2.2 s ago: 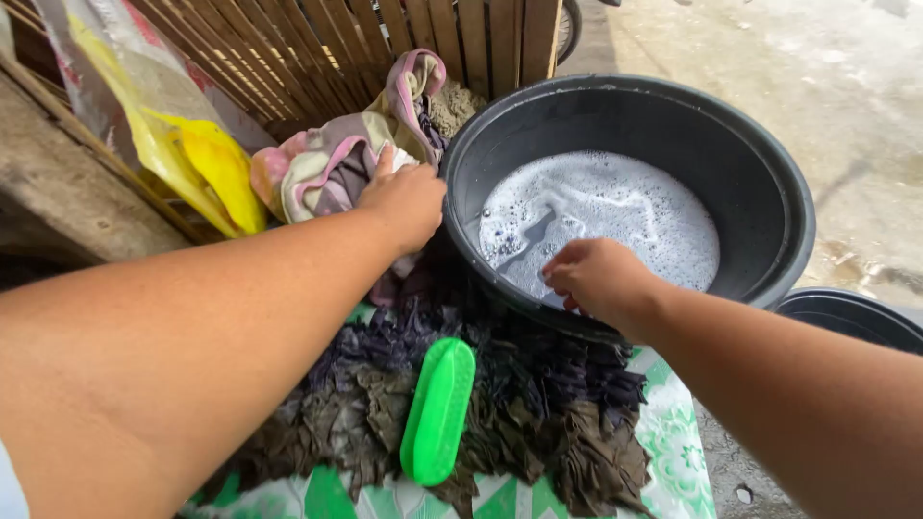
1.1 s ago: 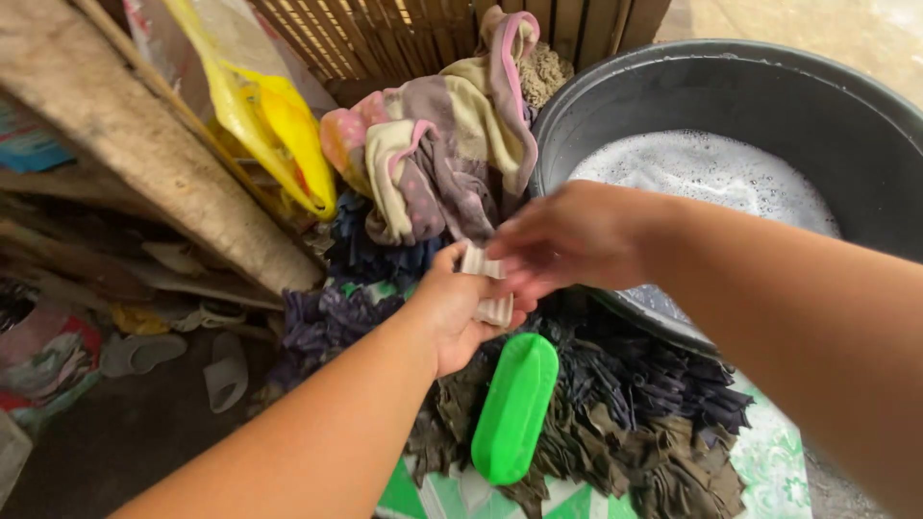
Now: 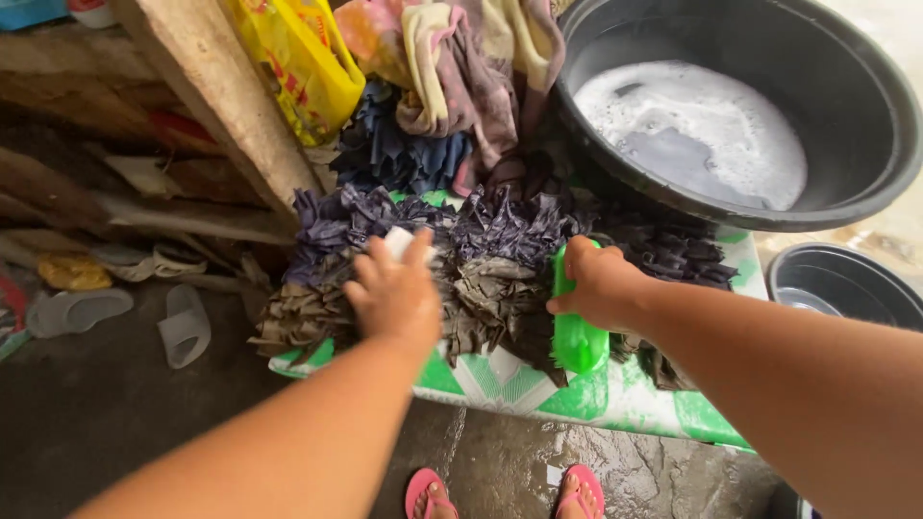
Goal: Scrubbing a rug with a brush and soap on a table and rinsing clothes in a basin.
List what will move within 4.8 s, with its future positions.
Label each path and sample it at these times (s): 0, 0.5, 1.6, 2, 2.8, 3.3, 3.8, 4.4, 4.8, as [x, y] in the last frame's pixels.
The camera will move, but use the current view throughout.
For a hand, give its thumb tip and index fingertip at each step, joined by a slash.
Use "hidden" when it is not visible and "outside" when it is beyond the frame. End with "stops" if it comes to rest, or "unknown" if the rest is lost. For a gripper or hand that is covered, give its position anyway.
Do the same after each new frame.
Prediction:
white soap bar: [402, 245] [336, 290] [541, 272] [671, 261] [540, 275] [599, 276] [662, 273] [683, 259] [525, 227]
green scrub brush: [580, 307] [575, 313] [669, 285] [681, 285] [691, 284] [687, 289] [688, 293] [693, 289] [696, 290]
left hand: [433, 273]/[441, 234] [387, 309]/[389, 269] [531, 307]/[547, 267] [627, 291]/[647, 257] [496, 306]/[499, 269] [557, 308]/[569, 274] [621, 297]/[641, 264] [620, 284]/[646, 251] [476, 240]/[445, 207]
right hand: [553, 309]/[576, 269] [550, 315]/[575, 274] [633, 302]/[644, 238] [635, 296]/[644, 231] [645, 292]/[651, 233] [641, 298]/[647, 237] [644, 300]/[654, 237] stops

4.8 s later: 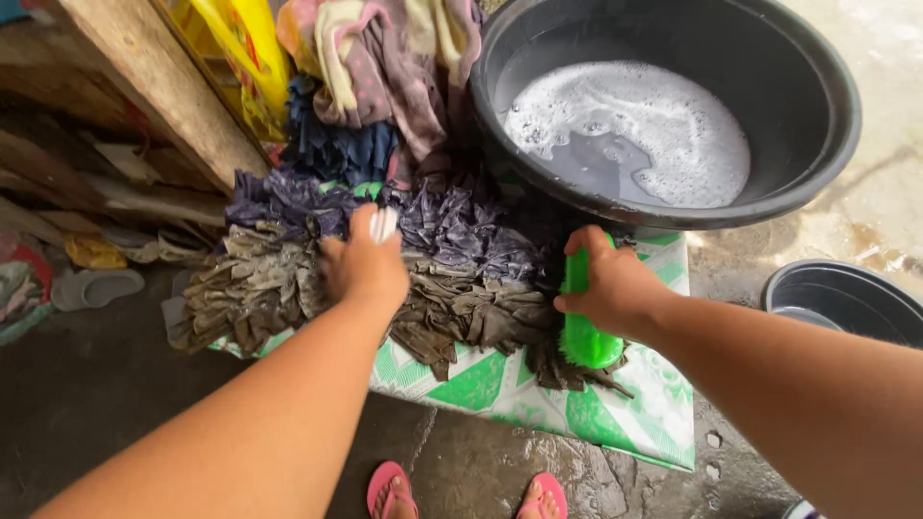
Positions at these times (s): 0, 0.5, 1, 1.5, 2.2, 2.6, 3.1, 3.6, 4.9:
white soap bar: [382, 225] [596, 177] stops
green scrub brush: [591, 301] [568, 317] [503, 232] [324, 267] [451, 252] [313, 260] [270, 277] [245, 280] [262, 237]
left hand: [400, 239]/[374, 205] [530, 130]/[526, 103] [514, 276]/[470, 192] [351, 274]/[322, 208] [478, 290]/[450, 217] [341, 272]/[309, 207] [315, 274]/[282, 213] [290, 297]/[270, 232] [287, 264]/[262, 186]
right hand: [559, 303]/[576, 244] [544, 313]/[518, 273] [551, 255]/[553, 231] [600, 312]/[553, 274] [621, 301]/[609, 277] [622, 307]/[613, 282] [620, 313]/[612, 283] [616, 320]/[607, 286] [478, 314]/[507, 250]

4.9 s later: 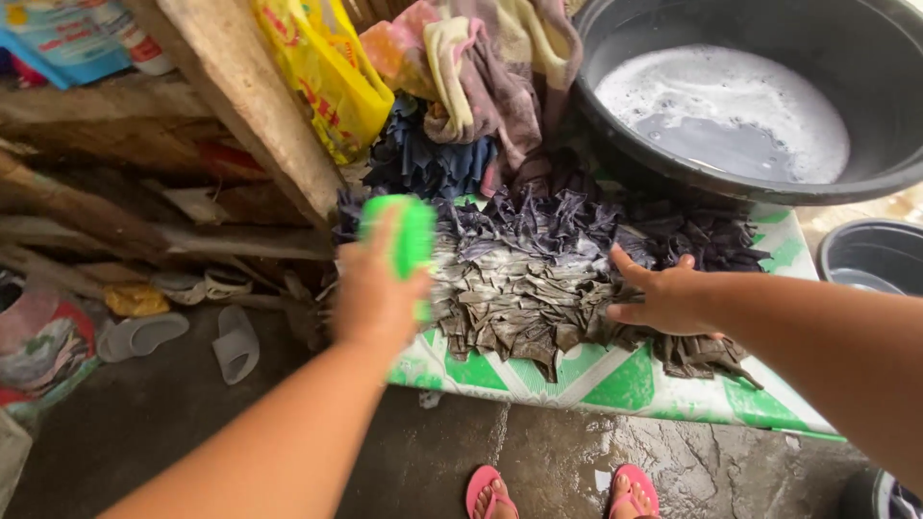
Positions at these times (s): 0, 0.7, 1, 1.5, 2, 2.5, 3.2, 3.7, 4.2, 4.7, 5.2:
green scrub brush: [398, 252] [489, 240] [362, 229] [417, 235] [455, 271] [501, 292] [339, 296] [373, 287] [479, 260] [489, 244] [467, 199]
left hand: [423, 278]/[395, 202] [493, 279]/[504, 202] [387, 251]/[365, 179] [432, 266]/[428, 193] [462, 311]/[471, 231] [514, 336]/[533, 253] [362, 327]/[349, 260] [391, 324]/[382, 256] [490, 298]/[488, 236] [495, 280]/[502, 210] [439, 172]/[471, 183]
right hand: [606, 309]/[615, 244] [599, 315]/[604, 259] [597, 314]/[596, 259] [590, 319]/[595, 258] [583, 329]/[589, 265] [587, 321]/[597, 256] [598, 314]/[610, 252] [588, 325]/[597, 264] [586, 321]/[599, 258] [586, 325]/[598, 262] [541, 201]/[537, 245]

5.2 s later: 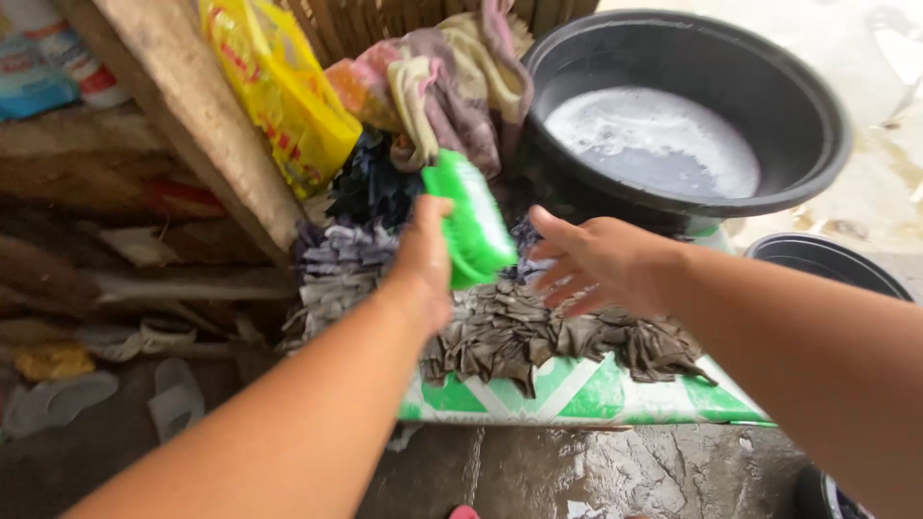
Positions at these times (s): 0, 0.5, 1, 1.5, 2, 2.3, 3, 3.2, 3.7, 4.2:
green scrub brush: [467, 221] [639, 271] [572, 328] [645, 311] [616, 300] [511, 298] [588, 308] [671, 298] [608, 264] [591, 242]
left hand: [441, 197]/[467, 206] [475, 363]/[468, 327] [480, 349]/[471, 341] [463, 354]/[423, 256] [461, 349]/[420, 253] [465, 350]/[424, 255] [472, 353]/[433, 254] [472, 349]/[434, 253] [462, 330]/[427, 246] [581, 201]/[572, 233]
right hand: [539, 215]/[534, 258] [598, 267]/[667, 261] [542, 326]/[561, 319] [615, 313]/[611, 267] [595, 309]/[585, 269] [496, 317]/[501, 292] [562, 332]/[538, 295] [637, 289]/[638, 250] [589, 278]/[568, 222] [589, 216]/[564, 194]

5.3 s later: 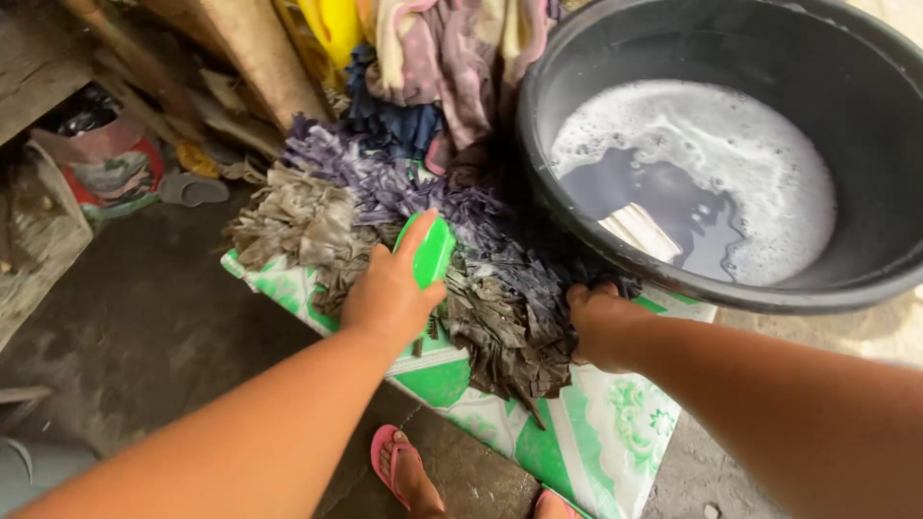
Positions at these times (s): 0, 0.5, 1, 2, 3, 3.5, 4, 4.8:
green scrub brush: [423, 262] [334, 246] [397, 251] [435, 252] [465, 249] [443, 246] [412, 233] [433, 237]
left hand: [444, 291]/[438, 209] [357, 267]/[333, 195] [420, 277]/[401, 201] [453, 279]/[441, 199] [481, 281]/[468, 203] [457, 278]/[447, 198] [431, 263]/[414, 184] [443, 261]/[439, 187]
right hand: [578, 358]/[587, 295] [582, 362]/[592, 295] [582, 362]/[593, 298] [617, 349]/[590, 351] [578, 359]/[589, 296] [571, 352]/[575, 297] [565, 347]/[565, 298] [565, 364]/[569, 299]

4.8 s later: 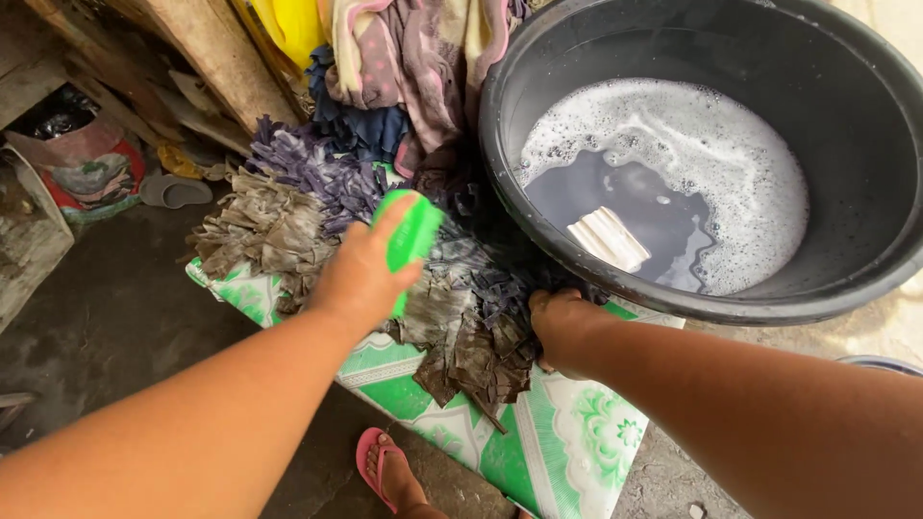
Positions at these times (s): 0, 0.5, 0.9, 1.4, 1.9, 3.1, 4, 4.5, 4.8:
green scrub brush: [405, 245] [350, 256] [421, 267] [383, 236] [431, 264] [327, 216] [436, 276] [440, 274] [285, 206]
left hand: [417, 269]/[409, 195] [383, 280]/[369, 218] [426, 296]/[438, 234] [381, 270]/[399, 210] [433, 300]/[455, 239] [341, 239]/[337, 179] [431, 316]/[456, 257] [435, 305]/[453, 239] [306, 224]/[288, 165]
right hand: [547, 367]/[551, 301] [551, 368]/[553, 304] [555, 370]/[555, 307] [569, 364]/[564, 313] [509, 373]/[552, 351] [505, 342]/[558, 334] [506, 345]/[559, 337] [505, 346]/[570, 358] [511, 344]/[567, 351]

